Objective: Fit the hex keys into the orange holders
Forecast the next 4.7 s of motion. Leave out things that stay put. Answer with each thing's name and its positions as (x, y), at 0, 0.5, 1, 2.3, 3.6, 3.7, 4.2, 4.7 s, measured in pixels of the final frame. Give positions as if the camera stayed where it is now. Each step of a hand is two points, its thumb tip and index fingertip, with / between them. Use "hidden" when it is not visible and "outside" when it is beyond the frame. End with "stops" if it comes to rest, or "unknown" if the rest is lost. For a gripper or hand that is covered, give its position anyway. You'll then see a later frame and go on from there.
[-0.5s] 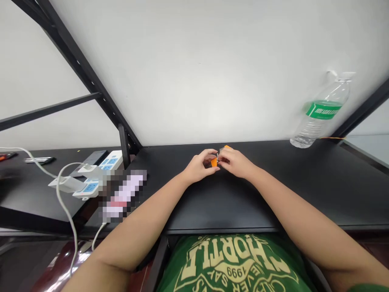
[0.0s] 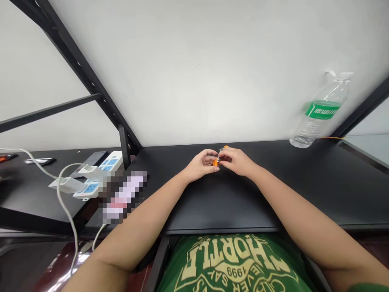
orange hex key holder: (216, 163) (216, 163) (214, 162) (210, 160) stops
silver hex key: hidden hidden (222, 163) (217, 160) (212, 157) (212, 158) hidden hidden
left hand: (219, 171)/(216, 156) (219, 172)/(221, 161) (218, 171)/(218, 159) (216, 169)/(215, 156) stops
right hand: (221, 162)/(218, 161) (222, 161)/(219, 161) (225, 163)/(223, 159) (224, 159)/(219, 163) (216, 162)/(210, 150) (216, 163)/(209, 150) (218, 162)/(211, 152) (233, 164)/(232, 166)

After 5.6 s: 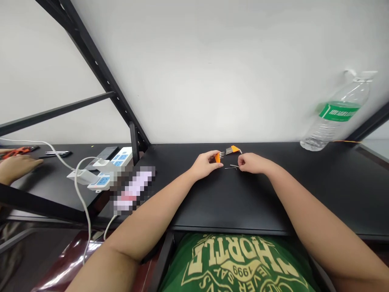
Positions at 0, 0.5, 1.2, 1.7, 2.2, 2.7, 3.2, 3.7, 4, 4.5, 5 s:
thin silver hex key: (234, 165) (227, 155) (224, 158) (224, 161) (224, 162) (226, 154) hidden hidden hidden hidden hidden
thin silver hex key: (230, 168) (230, 168) (230, 168) (230, 168) (230, 168) (230, 168) (230, 168) (225, 163) stops
left hand: (223, 166)/(222, 153) (223, 165)/(222, 153) (224, 165)/(221, 153) (224, 167)/(222, 157) (225, 171)/(224, 163) (225, 169)/(224, 158) (223, 169)/(224, 156) (224, 167)/(223, 156) (223, 168)/(223, 157) (225, 170)/(225, 159) (225, 167)/(222, 155)
right hand: (242, 169)/(241, 169) (235, 158)/(231, 159) (232, 158)/(226, 161) (232, 160)/(225, 164) (228, 163)/(227, 169) (237, 160)/(235, 161) (245, 171)/(245, 171) (232, 164)/(232, 167) (230, 163)/(230, 167) (228, 163)/(228, 169) (225, 162)/(223, 166)

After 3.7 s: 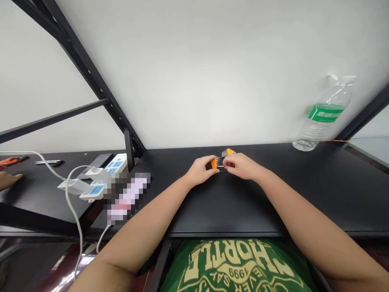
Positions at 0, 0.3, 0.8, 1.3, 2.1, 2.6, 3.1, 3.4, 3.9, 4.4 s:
tiny silver hex key: hidden hidden hidden hidden (226, 170) (223, 168) (220, 165) stops
right hand: (228, 167)/(228, 170) (226, 166)/(226, 171) (224, 167)/(225, 172) (220, 166)/(219, 169) (231, 174)/(230, 175) (227, 169)/(227, 171) (225, 166)/(222, 170) (224, 160)/(219, 164) (225, 163)/(220, 168) (227, 162)/(222, 168)

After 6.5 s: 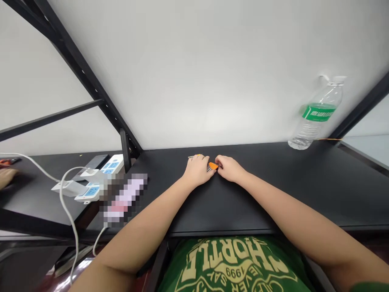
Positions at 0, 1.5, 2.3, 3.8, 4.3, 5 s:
large silver hex key: (217, 169) (215, 177) stops
long silver hex key: hidden (226, 155) hidden (215, 175) stops
silver hex key: hidden hidden (218, 165) (219, 170) stops
right hand: (222, 168)/(218, 166) (234, 155)/(230, 154) (222, 166)/(219, 165) (224, 172)/(222, 171) (221, 166)/(220, 165) (227, 163)/(224, 163)

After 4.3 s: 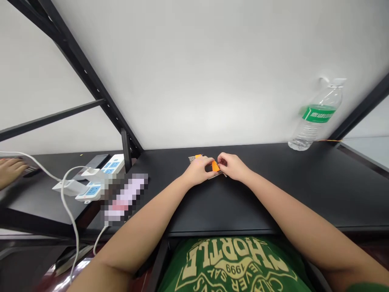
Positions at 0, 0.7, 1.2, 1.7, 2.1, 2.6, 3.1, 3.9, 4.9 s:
right hand: (220, 166)/(220, 165) (226, 163)/(223, 164) (222, 176)/(219, 176) (227, 163)/(224, 163) (221, 165)/(219, 165) (227, 164)/(224, 162) (228, 168)/(225, 169) (221, 165)/(219, 165) (229, 165)/(226, 165)

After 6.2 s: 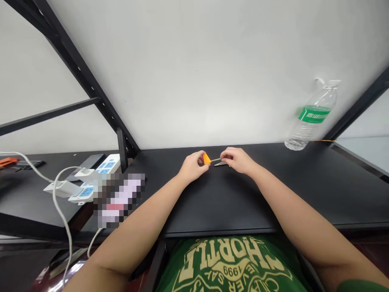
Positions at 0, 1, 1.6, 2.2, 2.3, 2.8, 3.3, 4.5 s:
orange hex key holder: (206, 159) (209, 162) (209, 164) (208, 162) (207, 162) (206, 162) (207, 163) (214, 164)
silver hex key: (216, 160) (216, 161) (217, 165) (220, 169) (216, 166) (214, 162) (212, 165) hidden
left hand: (209, 165)/(208, 157) (212, 168)/(210, 162) (212, 170)/(211, 162) (210, 169)/(212, 157) (209, 168)/(211, 156) (210, 168)/(210, 156) (210, 168)/(211, 158) (218, 168)/(219, 162)
right hand: (225, 159)/(222, 161) (223, 160)/(220, 162) (225, 164)/(221, 165) (228, 168)/(226, 169) (227, 166)/(223, 167) (223, 160)/(217, 163) (221, 164)/(215, 168) (207, 165)/(204, 150)

